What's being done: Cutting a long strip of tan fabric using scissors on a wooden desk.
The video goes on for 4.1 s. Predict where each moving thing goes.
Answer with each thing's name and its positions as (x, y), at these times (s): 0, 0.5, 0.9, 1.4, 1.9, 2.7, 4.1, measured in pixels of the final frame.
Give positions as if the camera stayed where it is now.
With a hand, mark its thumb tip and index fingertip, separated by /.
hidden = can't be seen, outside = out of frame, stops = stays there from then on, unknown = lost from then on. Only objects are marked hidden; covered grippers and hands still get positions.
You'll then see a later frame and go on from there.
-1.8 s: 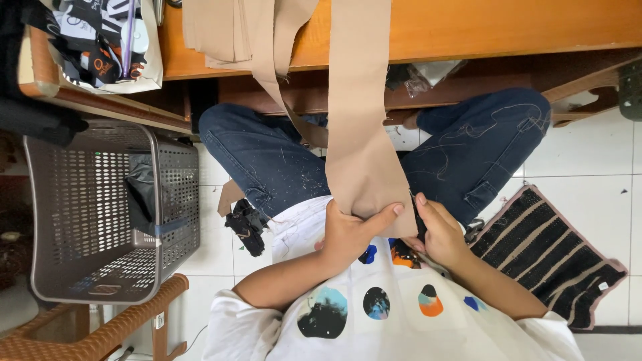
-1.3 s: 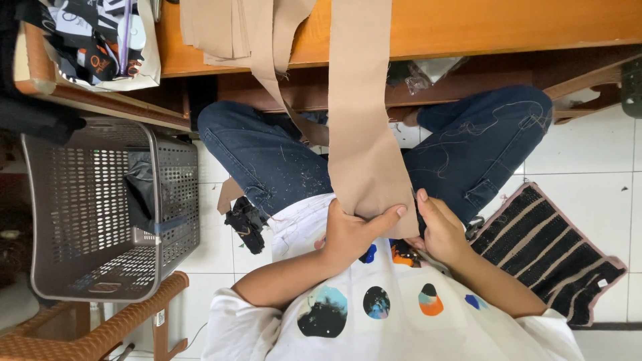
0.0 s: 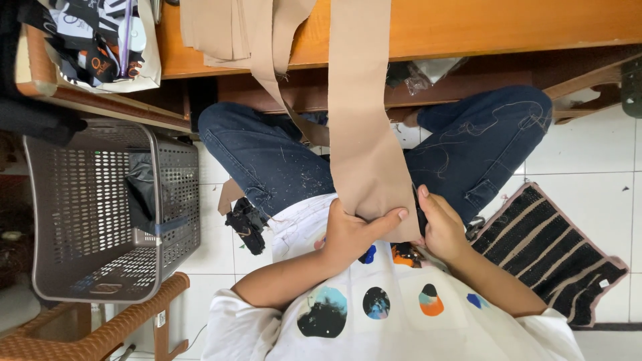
left hand: (407, 211)/(388, 187) (407, 211)/(390, 186) (408, 210)/(391, 186) (408, 217)/(393, 188) (408, 216)/(392, 185) (412, 222)/(396, 189) (413, 228)/(398, 192)
right hand: (431, 188)/(424, 230) (430, 184)/(423, 230) (425, 179)/(410, 227) (435, 186)/(418, 220) (432, 186)/(417, 225) (434, 183)/(415, 223) (437, 180)/(422, 219)

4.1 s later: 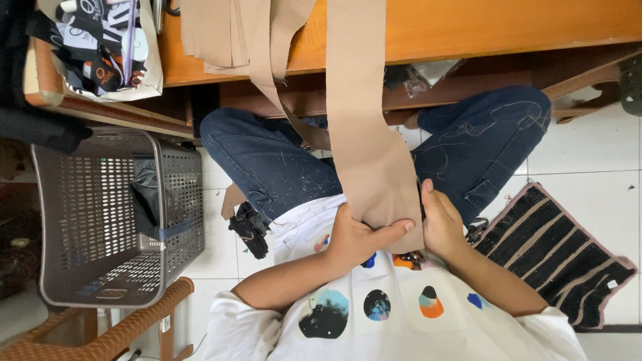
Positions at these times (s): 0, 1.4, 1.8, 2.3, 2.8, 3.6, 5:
right hand: (435, 181)/(422, 220) (435, 177)/(411, 220) (442, 180)/(422, 216) (441, 179)/(422, 215) (440, 180)/(421, 216) (438, 176)/(419, 211) (439, 171)/(416, 208)

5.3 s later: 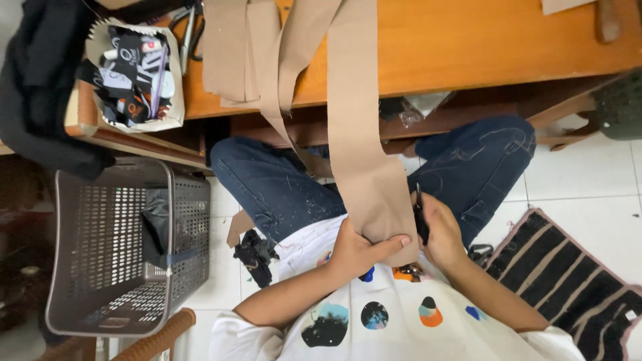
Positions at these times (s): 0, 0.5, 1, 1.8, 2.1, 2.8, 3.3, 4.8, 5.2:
long tan fabric strip: (354, 138) (361, 122) (344, 133) (344, 132) (340, 135) (347, 135) stops
small black thread snips: (420, 216) (433, 235) (437, 230) (430, 198) (437, 184) (429, 187) (434, 176) (427, 179) (442, 170)
left hand: (405, 241)/(391, 205) (311, 180)/(349, 137) (348, 180)/(380, 146) (382, 214)/(368, 162) (389, 222)/(376, 172) (394, 226)/(384, 176) (392, 232)/(386, 184) (384, 235)/(384, 189) (391, 231)/(386, 183)
right hand: (429, 197)/(404, 213) (407, 243)/(418, 241) (413, 231)/(426, 237) (395, 206)/(396, 201) (407, 184)/(404, 179) (399, 188)/(400, 182) (404, 177)/(404, 174) (399, 184)/(400, 178) (415, 169)/(411, 169)

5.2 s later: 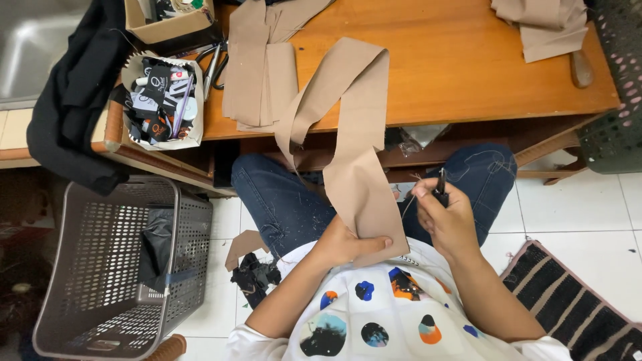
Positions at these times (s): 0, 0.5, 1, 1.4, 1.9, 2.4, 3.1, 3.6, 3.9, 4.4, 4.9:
long tan fabric strip: (356, 160) (348, 167) (341, 170) (343, 168) (342, 165) (361, 169) (364, 171) (327, 167) (325, 167) (324, 166) (343, 174)
small black thread snips: (440, 191) (425, 214) (421, 214) (429, 207) (430, 229) (432, 211) (513, 182) (527, 180) (512, 177) (477, 176) (384, 214)
left hand: (395, 244)/(391, 200) (387, 230)/(376, 191) (382, 225)/(371, 186) (383, 228)/(373, 188) (378, 218)/(366, 175) (392, 235)/(380, 201) (386, 231)/(373, 197) (348, 199)/(327, 162) (342, 197)/(325, 157) (344, 194)/(321, 157) (349, 194)/(351, 168)
right hand: (416, 189)/(413, 189) (398, 212)/(394, 210) (394, 222)/(395, 218) (408, 205)/(402, 206) (404, 239)/(406, 234) (405, 220)/(406, 211) (488, 175)/(483, 178) (506, 170)/(506, 176) (496, 168)/(490, 178) (482, 173)/(470, 185) (365, 232)/(365, 205)

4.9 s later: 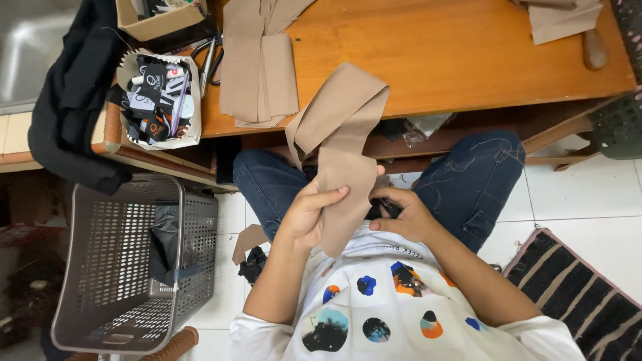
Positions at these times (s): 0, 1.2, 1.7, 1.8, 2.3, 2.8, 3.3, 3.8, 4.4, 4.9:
long tan fabric strip: (343, 168) (368, 203) (369, 204) (368, 205) (362, 202) (361, 203) (364, 206) (330, 185) (328, 139) (349, 163)
small black thread snips: (386, 208) (429, 206) (443, 197) (438, 200) (451, 186) (466, 191) (437, 207) (463, 221) (517, 218) (517, 222)
left hand: (349, 189)/(351, 162) (383, 235)/(385, 208) (378, 243)/(384, 217) (376, 241)/(384, 217) (373, 240)/(388, 224) (369, 237)/(370, 208) (372, 247)/(368, 196) (268, 159)/(269, 114) (158, 67)/(203, 39) (258, 101)/(245, 85)
right hand: (367, 227)/(367, 199) (395, 217)/(421, 211) (408, 199)/(436, 200) (406, 203)/(431, 203) (416, 184)/(443, 189) (431, 188)/(458, 195) (400, 216)/(433, 218) (432, 233)/(462, 232) (485, 224)/(518, 224) (492, 231)/(514, 235)

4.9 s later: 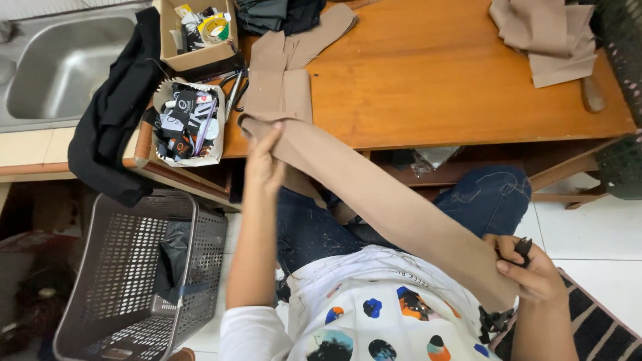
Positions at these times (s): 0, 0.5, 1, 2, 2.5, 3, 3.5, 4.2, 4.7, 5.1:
long tan fabric strip: (361, 186) (382, 227) (343, 223) (347, 226) (298, 236) (292, 227) (345, 225) (345, 232) (348, 236) (320, 225)
small black thread snips: (523, 252) (529, 247) (494, 225) (514, 204) (593, 224) (560, 223) (525, 223) (487, 218) (610, 248) (417, 248)
left hand: (281, 126)/(270, 111) (310, 187)/(318, 164) (364, 229)/(362, 199) (371, 237)/(358, 185) (272, 212)/(264, 168) (236, 190)/(225, 157) (368, 249)/(366, 229) (373, 253)/(376, 237) (371, 253)/(378, 233) (334, 222)/(335, 205)
right hand: (498, 260)/(520, 265) (499, 253)/(526, 258) (464, 217)/(485, 236) (492, 190)/(520, 205) (593, 203)/(611, 217) outside (495, 219)/(502, 196) (471, 212)/(468, 215) (631, 230)/(624, 228) (412, 269)/(405, 246)

